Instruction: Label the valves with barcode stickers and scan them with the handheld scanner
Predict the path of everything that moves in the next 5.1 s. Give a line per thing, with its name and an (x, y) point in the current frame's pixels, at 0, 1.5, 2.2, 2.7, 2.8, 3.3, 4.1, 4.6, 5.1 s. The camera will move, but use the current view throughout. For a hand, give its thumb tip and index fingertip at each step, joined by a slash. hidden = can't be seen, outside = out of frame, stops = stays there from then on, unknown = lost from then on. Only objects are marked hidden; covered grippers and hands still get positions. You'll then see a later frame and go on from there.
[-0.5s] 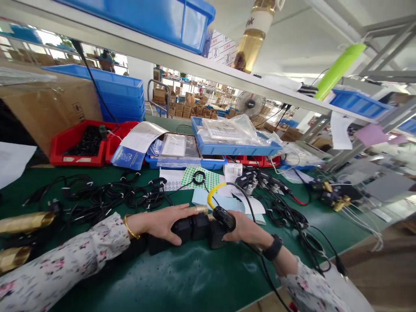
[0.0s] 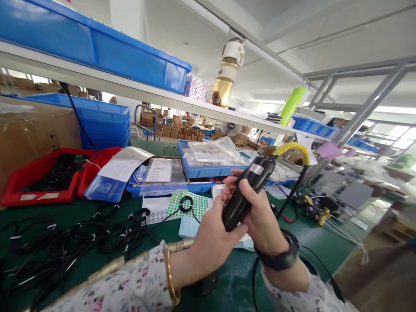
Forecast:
black handheld scanner with yellow cable end: (247, 192) (155, 165) stops
white sheet of barcode stickers: (155, 209) hidden (164, 179) (171, 196) (170, 205) (181, 247) (181, 275) (179, 262) (184, 236)
left hand: (247, 227)/(236, 200) (148, 203)/(147, 196) (134, 210)/(133, 208) (161, 182)/(164, 184) (166, 188)/(166, 187) (175, 208)/(173, 205) (178, 211)/(171, 216) (177, 211)/(174, 214) (174, 201)/(169, 204)
right hand: (248, 177)/(243, 169) (165, 207)/(159, 200) (176, 183)/(174, 182) (177, 192)/(176, 186) (180, 197)/(177, 189) (182, 196)/(189, 175) (176, 211)/(179, 214) (176, 211)/(179, 214) (196, 203)/(193, 203)

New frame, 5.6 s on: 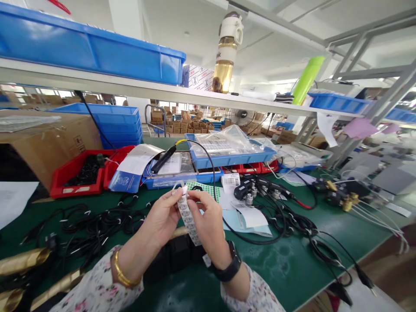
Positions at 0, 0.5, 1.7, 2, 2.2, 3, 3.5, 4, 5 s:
white sheet of barcode stickers: (188, 217) (189, 223) (194, 240) (197, 245) (200, 248) (186, 237) (192, 241) (192, 243) (169, 232)
left hand: (186, 191)/(185, 192) (192, 189)/(192, 192) (201, 198)/(198, 204) (202, 203)/(200, 210) (204, 206)/(201, 214) (200, 203)/(200, 211) (196, 198)/(196, 204) (198, 201)/(196, 205) (178, 193)/(175, 193)
right hand: (191, 201)/(186, 195) (185, 209)/(192, 198) (201, 206)/(199, 207) (202, 207)/(202, 209) (202, 209)/(204, 212) (199, 204)/(206, 202) (204, 197)/(199, 202) (203, 199)/(201, 205) (175, 186)/(175, 190)

